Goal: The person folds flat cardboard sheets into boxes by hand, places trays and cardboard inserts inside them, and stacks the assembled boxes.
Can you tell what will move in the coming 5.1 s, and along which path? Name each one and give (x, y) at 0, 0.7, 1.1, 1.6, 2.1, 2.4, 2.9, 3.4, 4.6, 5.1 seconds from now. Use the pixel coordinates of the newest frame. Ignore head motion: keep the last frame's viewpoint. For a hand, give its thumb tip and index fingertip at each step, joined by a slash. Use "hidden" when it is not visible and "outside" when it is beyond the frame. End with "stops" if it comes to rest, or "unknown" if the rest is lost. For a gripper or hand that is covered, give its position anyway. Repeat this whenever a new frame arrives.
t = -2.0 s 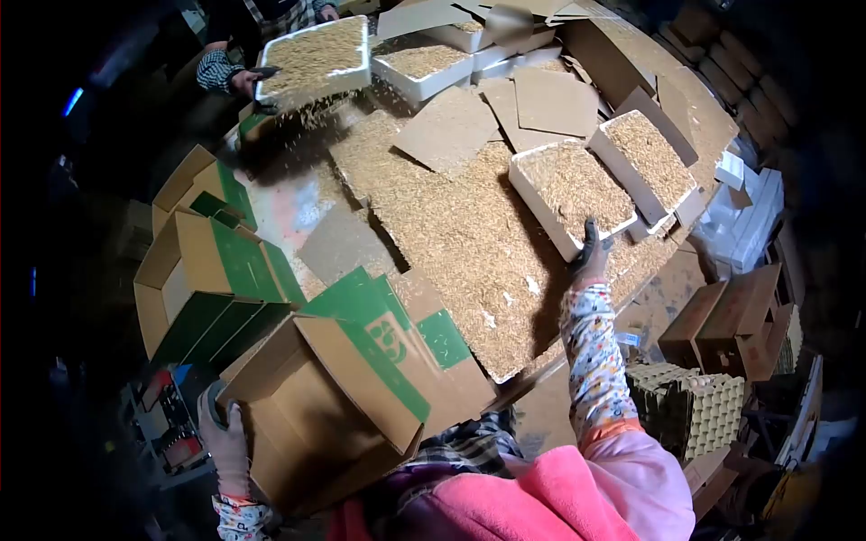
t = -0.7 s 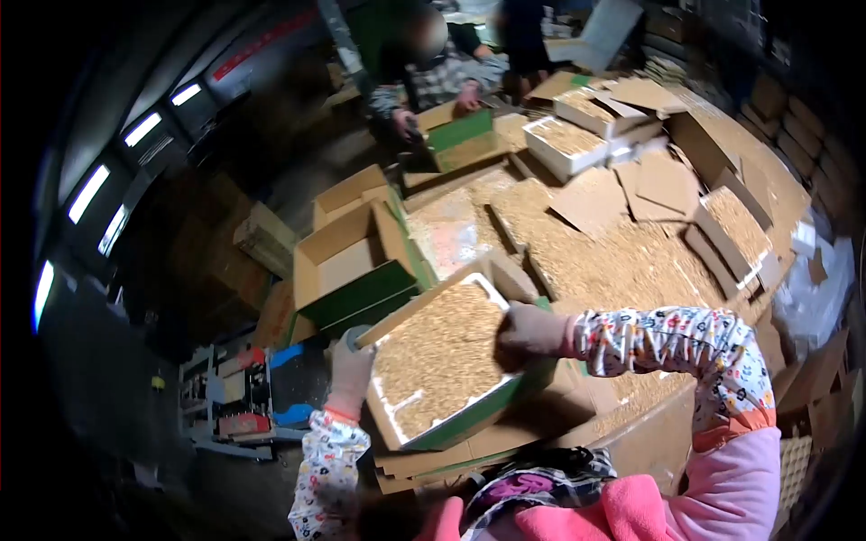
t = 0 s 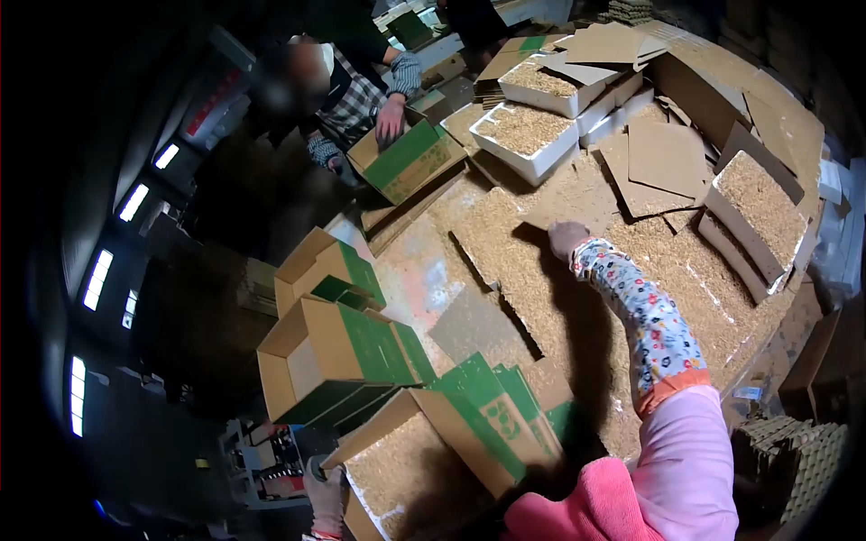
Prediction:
green and brown cardboard box: (413, 467) (404, 496) (404, 496) (404, 496) (404, 496) (404, 496) (399, 440) (294, 353) (288, 344) (288, 344)
green and brown cardboard box: (501, 413) (501, 413) (501, 413) (501, 413) (501, 413) (501, 413) (501, 413) (501, 413) (497, 377) (492, 388)
white foam tray of husks: (406, 476) (427, 469) (427, 469) (427, 469) hidden hidden hidden hidden hidden hidden
brown cardboard insert: (555, 216) (380, 315) (302, 487) (347, 441) (394, 492) (384, 509) hidden hidden hidden hidden
left hand: (338, 467)/(329, 461) (271, 503)/(237, 488) (302, 504)/(268, 503) (286, 533)/(275, 520) (414, 520)/(406, 489) (333, 499)/(317, 486) (325, 466)/(330, 453) (314, 421)/(305, 417) outside/(393, 537) (350, 509)/(349, 472)
right hand: (551, 250)/(550, 234) (412, 336)/(407, 304) (349, 486)/(344, 460) (441, 324)/(420, 314) (445, 512)/(431, 475) (437, 448)/(423, 429) (497, 414)/(480, 403) (323, 331)/(322, 315) (419, 451)/(417, 386) (452, 511)/(454, 462)

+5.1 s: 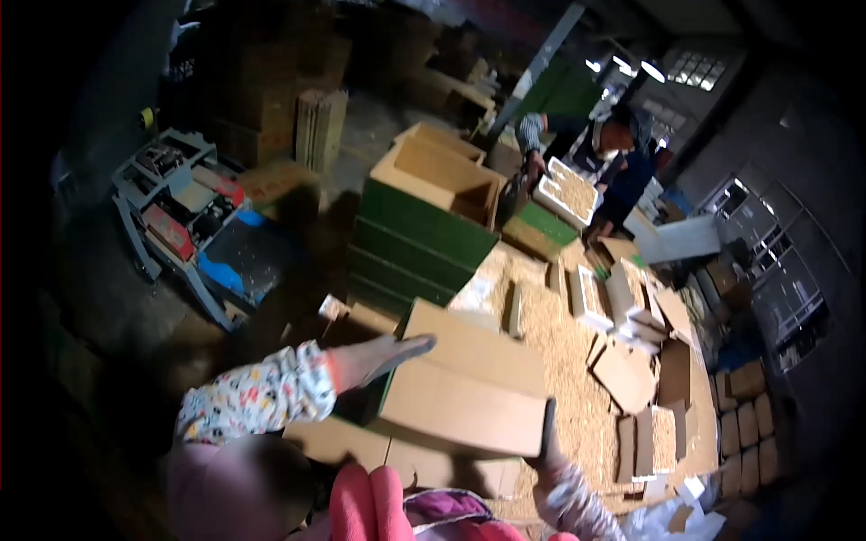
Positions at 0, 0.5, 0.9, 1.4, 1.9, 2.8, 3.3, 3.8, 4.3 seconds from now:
green and brown cardboard box: (463, 381) (452, 363) (418, 356) (407, 349) (432, 402) (408, 351) (387, 350) (432, 166) (432, 166)
white foam tray of husks: hidden hidden (530, 471) (556, 458) (543, 359) (461, 345) (432, 348) (494, 374) hidden
brown cardboard insert: hidden hidden (517, 345) (517, 345) (517, 345) (517, 345) (476, 333) (525, 330) (505, 361)
left hand: (435, 360)/(416, 331) (427, 321)/(408, 267) (410, 310)/(424, 276) (397, 298)/(398, 271) (424, 271)/(432, 270) (416, 292)/(418, 285) (408, 295)/(404, 276) (489, 269)/(482, 254) (468, 325)/(478, 311)
right hand: (542, 416)/(536, 391) (533, 364)/(510, 355) (562, 487)/(554, 488) (576, 490)/(568, 476) (612, 383)/(601, 367) (519, 341)/(528, 330) (497, 344)/(504, 340) (528, 361)/(523, 353) (556, 356)/(548, 336)

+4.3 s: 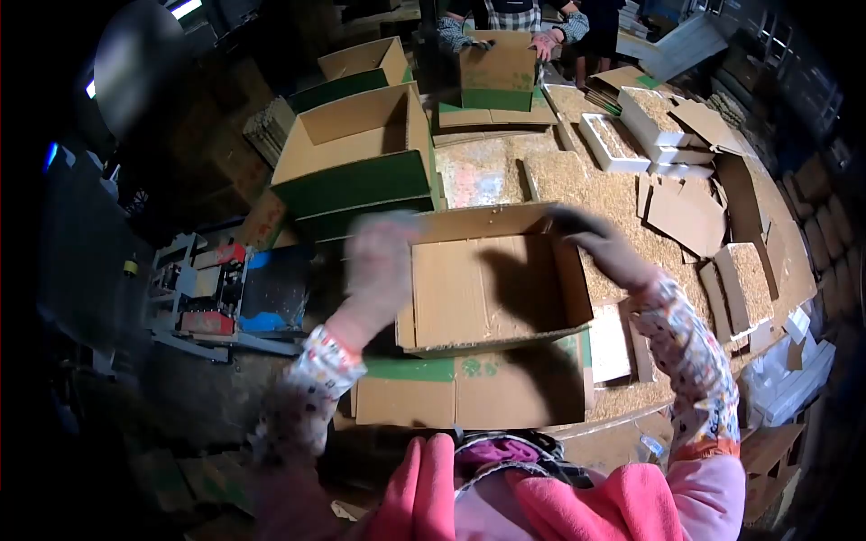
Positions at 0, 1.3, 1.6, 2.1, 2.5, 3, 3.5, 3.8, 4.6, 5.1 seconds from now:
green and brown cardboard box: (467, 383) (467, 383) (475, 357) (484, 289) (477, 300) (519, 292) (456, 336) (449, 345) (461, 330) (543, 323)
white foam tray of husks: hidden hidden hidden hidden hidden hidden (599, 263) (591, 255) (611, 233) (542, 256)
left hand: (422, 270)/(427, 247) (337, 331)/(314, 306) (378, 421)/(352, 384) (470, 360)/(459, 335) (445, 325)/(370, 272) (423, 372)/(428, 347) (420, 283)/(415, 260) (415, 289)/(406, 266) (396, 295)/(393, 278) (442, 206)/(451, 210)
right hand: (556, 250)/(539, 227) (535, 296)/(556, 267) (621, 381)/(620, 356) (575, 243)/(580, 215) (552, 252)/(550, 234) (642, 268)/(577, 272) (611, 297)/(617, 305) (600, 277)/(616, 296) (645, 262)/(629, 254) (614, 225)/(596, 229)

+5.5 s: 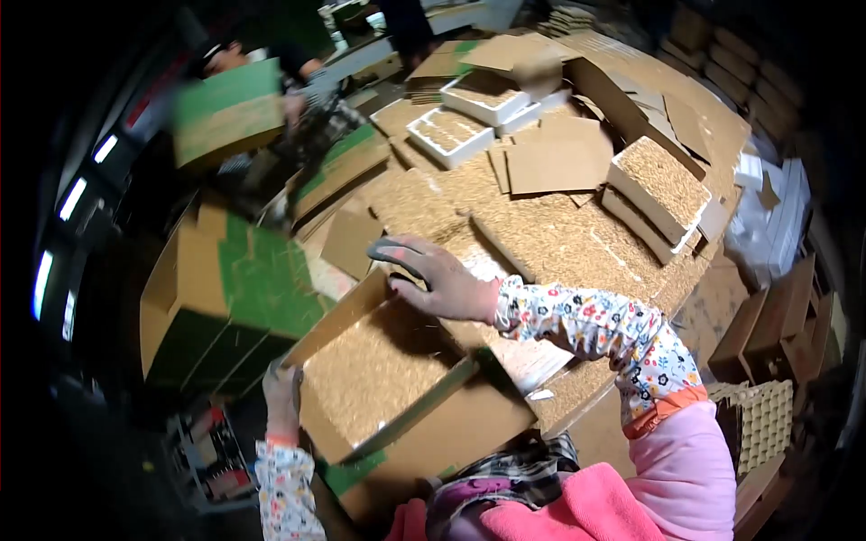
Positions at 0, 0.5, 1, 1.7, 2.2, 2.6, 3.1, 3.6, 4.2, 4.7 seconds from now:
green and brown cardboard box: (379, 372) (380, 367) (350, 390) (353, 392) (173, 221) (150, 293) stops
green and brown cardboard box: (440, 440) (440, 440) (440, 440) (440, 440) (440, 440) (440, 440) (363, 456) (309, 397) (356, 392) (356, 428)
brown cardboard insert: hidden (501, 172) (339, 379) hidden hidden hidden hidden hidden hidden hidden
left hand: (294, 366)/(291, 357) (299, 366)/(292, 358) (367, 431)/(357, 403) (337, 395)/(326, 377) (164, 374)/(160, 373) (210, 425)/(192, 417) (282, 531)/(272, 501) (224, 443)/(241, 449) (286, 483)/(274, 479) (309, 465)/(282, 437)
right hand: (409, 282)/(391, 247) (506, 188)/(507, 180) (370, 426)/(369, 413) (411, 354)/(410, 324) (238, 179)/(242, 177) (265, 308)/(269, 275) (453, 381)/(452, 340) (384, 285)/(386, 274) (375, 293)/(373, 272) (336, 386)/(329, 354)

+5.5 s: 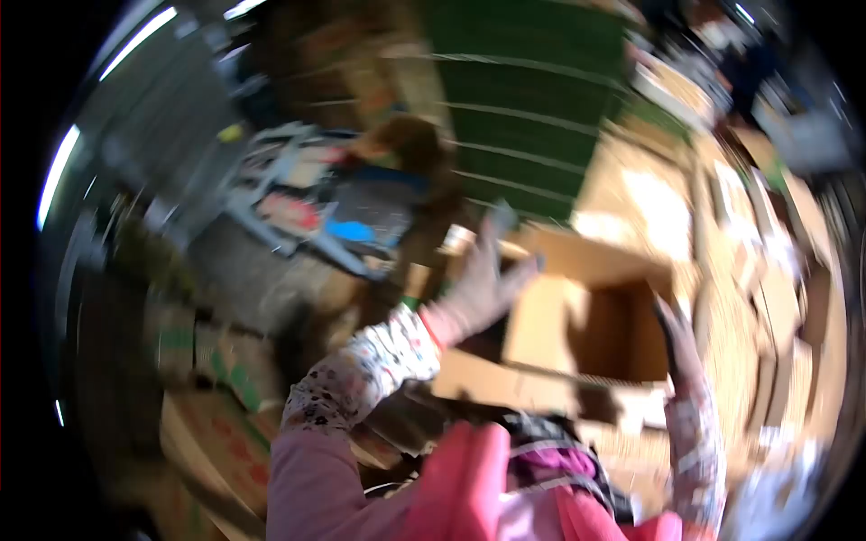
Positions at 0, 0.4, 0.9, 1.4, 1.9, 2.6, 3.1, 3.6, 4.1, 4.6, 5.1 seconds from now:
green and brown cardboard box: (589, 311) (575, 313) (567, 305) (608, 360) (566, 301) (644, 355) (644, 355) (633, 298) (734, 189) outside outside
green and brown cardboard box: (494, 379) (494, 379) (494, 379) (494, 379) (494, 379) (494, 379) (494, 379) (494, 379) (494, 379) (494, 379) (559, 327)
white foam tray of husks: hidden (703, 408) (701, 393) (638, 281) (555, 300) (647, 342) hidden hidden hidden hidden hidden
brown cardboard insert: hidden hidden hidden hidden hidden (659, 279) (618, 303) (611, 307) hidden hidden hidden
left hand: (531, 277)/(514, 233) (549, 251)/(550, 220) (523, 230)/(520, 212) (583, 211)/(589, 202) (524, 224)/(516, 217) (621, 195)/(609, 155) (590, 325)/(621, 282) (560, 280)/(547, 263) (601, 146)/(581, 102) (442, 71)/(425, 52) (470, 371)/(485, 310)
right hand: (665, 311)/(657, 295) (705, 429)/(707, 437) (699, 439)/(706, 429) (718, 300)/(705, 291) (741, 306)/(748, 290) (735, 257)/(734, 254) (664, 305)/(673, 260) (679, 306)/(672, 287) (771, 234)/(750, 214) (647, 47)/(644, 45) (737, 376)/(728, 354)

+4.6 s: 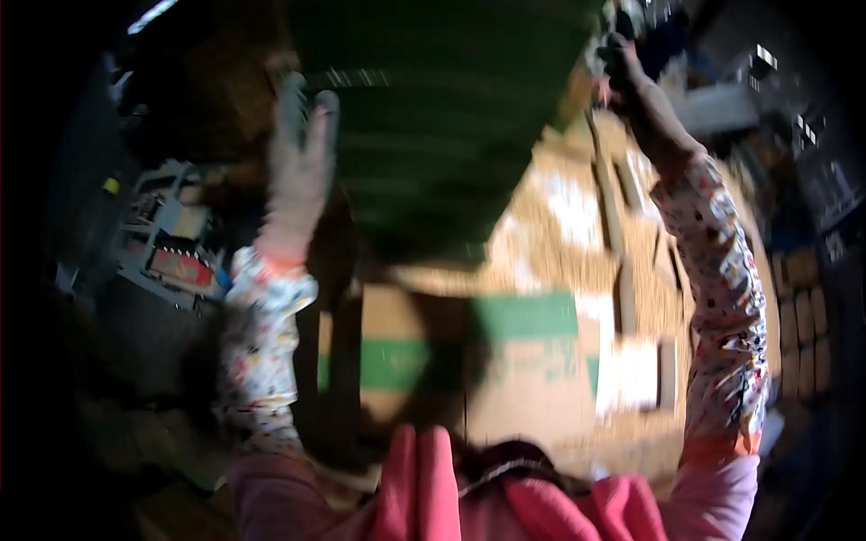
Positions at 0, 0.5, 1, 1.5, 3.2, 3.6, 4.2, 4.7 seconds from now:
green and brown cardboard box: (467, 365) (508, 376) (528, 340) (512, 354) (498, 323) (557, 357) (477, 327) (499, 321)
white foam tray of husks: hidden hidden hidden hidden (658, 308) (585, 315) (530, 332) (554, 328)
brown cardboard insert: hidden hidden hidden hidden hidden hidden (694, 268) (688, 241)
left hand: (326, 113)/(302, 84) (441, 491)/(438, 431) (582, 418)/(529, 420) (487, 382)/(409, 328) (480, 281)/(479, 269) (517, 259)/(518, 239) (502, 280)/(501, 255) (527, 276)/(510, 251)
right hand: (605, 68)/(591, 58) (685, 388)/(673, 369) (607, 320)/(635, 274) (589, 418)/(598, 361) (695, 353)/(681, 344) (657, 339)/(646, 327) (666, 291)/(678, 277) (677, 274)/(680, 264)

